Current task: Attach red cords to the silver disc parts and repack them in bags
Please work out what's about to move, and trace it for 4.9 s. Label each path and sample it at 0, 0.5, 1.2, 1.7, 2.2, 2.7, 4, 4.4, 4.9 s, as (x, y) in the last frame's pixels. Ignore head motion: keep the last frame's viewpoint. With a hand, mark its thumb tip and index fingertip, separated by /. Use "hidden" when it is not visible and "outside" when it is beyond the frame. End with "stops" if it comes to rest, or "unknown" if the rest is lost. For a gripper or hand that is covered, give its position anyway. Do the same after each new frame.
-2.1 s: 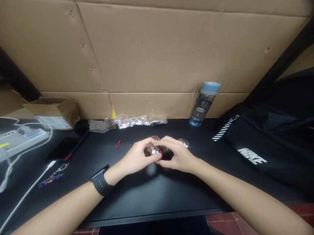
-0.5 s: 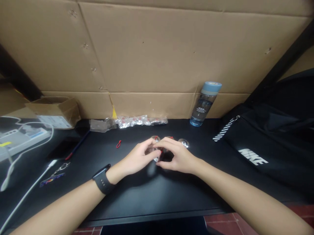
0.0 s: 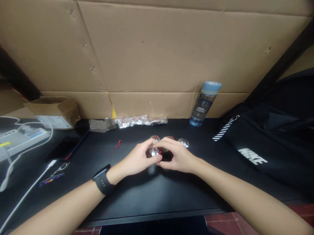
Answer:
silver disc with red cord: (156, 153) (157, 157) (158, 154) (161, 151) (167, 144) (166, 150) (164, 149) (164, 149) (163, 143)
left hand: (161, 157)/(158, 152) (160, 152)/(159, 153) (159, 148)/(160, 150) (110, 130)/(116, 126) (116, 136)/(118, 133) (119, 142)/(123, 140) (153, 143)/(156, 139) (154, 146)/(156, 140) (157, 145)/(159, 137)
right hand: (159, 163)/(151, 148) (159, 167)/(151, 152) (159, 161)/(151, 146) (162, 159)/(158, 150) (167, 151)/(165, 143) (176, 141)/(171, 137) (165, 148)/(162, 148) (164, 147)/(164, 148) (169, 140)/(166, 141)

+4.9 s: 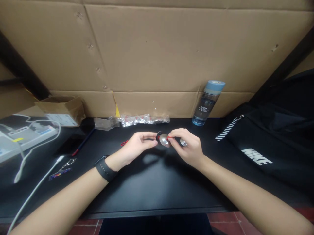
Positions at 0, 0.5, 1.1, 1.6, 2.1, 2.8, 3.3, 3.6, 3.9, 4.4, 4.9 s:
silver disc with red cord: (165, 141) (162, 144) (161, 148) (159, 148) (159, 148) (160, 148) (159, 148) (160, 149) (163, 146) (163, 147) (167, 141)
silver disc with red cord: (160, 137) (159, 142) (158, 145) (157, 147) (157, 148) (159, 147) (158, 148) (159, 149) (162, 146) (162, 147) (166, 141)
small clear plastic bag: (110, 123) (110, 123) (110, 123) (110, 123) (110, 123) (110, 123) (110, 123) (110, 123) (111, 123) (111, 124) (125, 126)
left hand: (159, 144)/(161, 135) (163, 147)/(165, 141) (161, 144)/(161, 143) (163, 154)/(159, 143) (164, 153)/(162, 141) (161, 147)/(159, 139) (162, 151)/(160, 140) (155, 139)/(154, 137) (132, 129)/(129, 121) (121, 129)/(113, 125) (129, 124)/(134, 122)
right hand: (172, 138)/(169, 139) (166, 142)/(163, 142) (162, 154)/(157, 141) (162, 154)/(156, 143) (162, 155)/(158, 145) (163, 155)/(159, 144) (161, 156)/(158, 145) (163, 154)/(160, 144) (165, 152)/(161, 140) (166, 154)/(161, 143) (169, 147)/(166, 137)

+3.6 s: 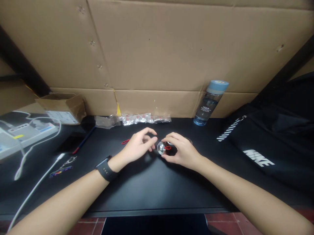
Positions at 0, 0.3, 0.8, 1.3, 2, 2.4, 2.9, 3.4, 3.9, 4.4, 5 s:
silver disc with red cord: (162, 148) (164, 145) (165, 146) (169, 140) (170, 138) (165, 146) (165, 153) (167, 156) (168, 157) (164, 154) (160, 153)
silver disc with red cord: (161, 148) (163, 145) (164, 146) (168, 140) (169, 138) (164, 146) (164, 153) (166, 156) (167, 157) (163, 154) (159, 154)
small clear plastic bag: (112, 121) (112, 122) (113, 122) (128, 125) (161, 150) (158, 157) stops
left hand: (157, 138)/(156, 136) (133, 128)/(131, 120) (123, 127)/(115, 123) (131, 123)/(136, 121) (152, 153)/(159, 151) (154, 162)/(155, 159) (154, 160)/(161, 148) stops
right hand: (165, 154)/(162, 143) (167, 151)/(163, 140) (167, 154)/(163, 142) (171, 147)/(168, 136) (171, 145)/(168, 133) (168, 154)/(162, 142) (169, 161)/(163, 151) (169, 162)/(164, 156) (170, 164)/(166, 158) (164, 163)/(163, 152) (165, 158)/(165, 149)

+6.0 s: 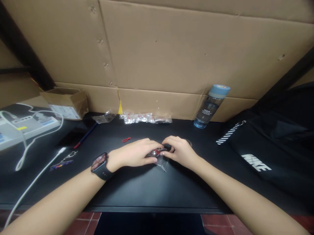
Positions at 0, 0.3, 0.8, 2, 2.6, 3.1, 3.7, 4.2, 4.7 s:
silver disc with red cord: (156, 153) (155, 151) (153, 151) (154, 149) (155, 141) (157, 141) (158, 152) (156, 152) (153, 153)
silver disc with red cord: (156, 153) (155, 151) (153, 151) (154, 149) (155, 141) (157, 141) (158, 152) (156, 152) (153, 153)
small clear plastic bag: (159, 159) (159, 159) (157, 157) (160, 156) (156, 146) (157, 143) (158, 152) (156, 152) (153, 153)
left hand: (158, 161)/(163, 151) (160, 161)/(167, 148) (151, 150)/(152, 145) (155, 165)/(162, 145) (153, 148)/(151, 142) (153, 149)/(151, 148) (155, 148)/(160, 136) (151, 146)/(155, 144) (155, 161)/(159, 149)
right hand: (161, 153)/(163, 147) (159, 152)/(161, 146) (159, 156)/(160, 143) (162, 149)/(161, 142) (165, 153)/(162, 147) (166, 148)/(165, 149) (164, 149)/(166, 152) (164, 149)/(161, 149) (161, 160)/(159, 153)

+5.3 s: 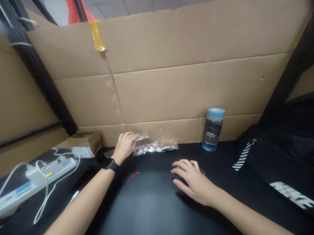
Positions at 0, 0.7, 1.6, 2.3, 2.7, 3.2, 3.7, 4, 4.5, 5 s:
silver disc: hidden hidden (198, 174) (197, 174) (198, 174) (165, 191) (161, 183) (161, 185) stops
red cord loop: (135, 175) (135, 175) (137, 174) (148, 173) (157, 179) (159, 182) (161, 182) (161, 182) (159, 183) (159, 185)
small clear plastic bag: (141, 139) (143, 147) (137, 149) stops
left hand: (135, 140)/(140, 136) (135, 149)/(143, 145) (137, 175)/(139, 172) (148, 172)/(152, 171) (153, 180)/(155, 181) (160, 183)/(161, 184) (160, 184)/(161, 185) stops
right hand: (176, 180)/(171, 174) (180, 173)/(177, 173) (203, 179)/(196, 170) (200, 181)/(193, 169) (199, 180)/(195, 175) (169, 189)/(169, 192) (167, 185)/(163, 187) stops

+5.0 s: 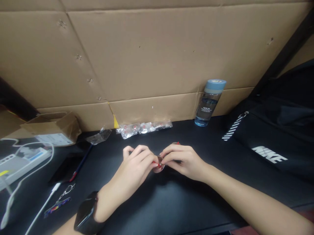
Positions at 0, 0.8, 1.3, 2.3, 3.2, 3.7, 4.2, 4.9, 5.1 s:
silver disc: (158, 165) (157, 171) (158, 171) (157, 171) (159, 169) (154, 157) (160, 161) (167, 162) (164, 164)
red cord loop: (158, 164) (153, 165) (154, 165) (152, 167) (156, 166) (153, 155) (156, 160) (166, 158) (163, 161)
left hand: (157, 162)/(157, 165) (157, 166)/(157, 171) (161, 168)/(160, 171) (158, 171)/(159, 172) (159, 175)/(161, 154) (157, 167)/(160, 148) (160, 170)/(162, 154) (159, 176)/(169, 162) (159, 173)/(165, 167)
right hand: (165, 163)/(161, 166) (164, 167)/(161, 169) (164, 169)/(162, 170) (164, 169)/(162, 170) (164, 168)/(162, 169) (166, 157)/(163, 156) (163, 160)/(161, 161) (168, 155)/(167, 157) (170, 154)/(170, 153)

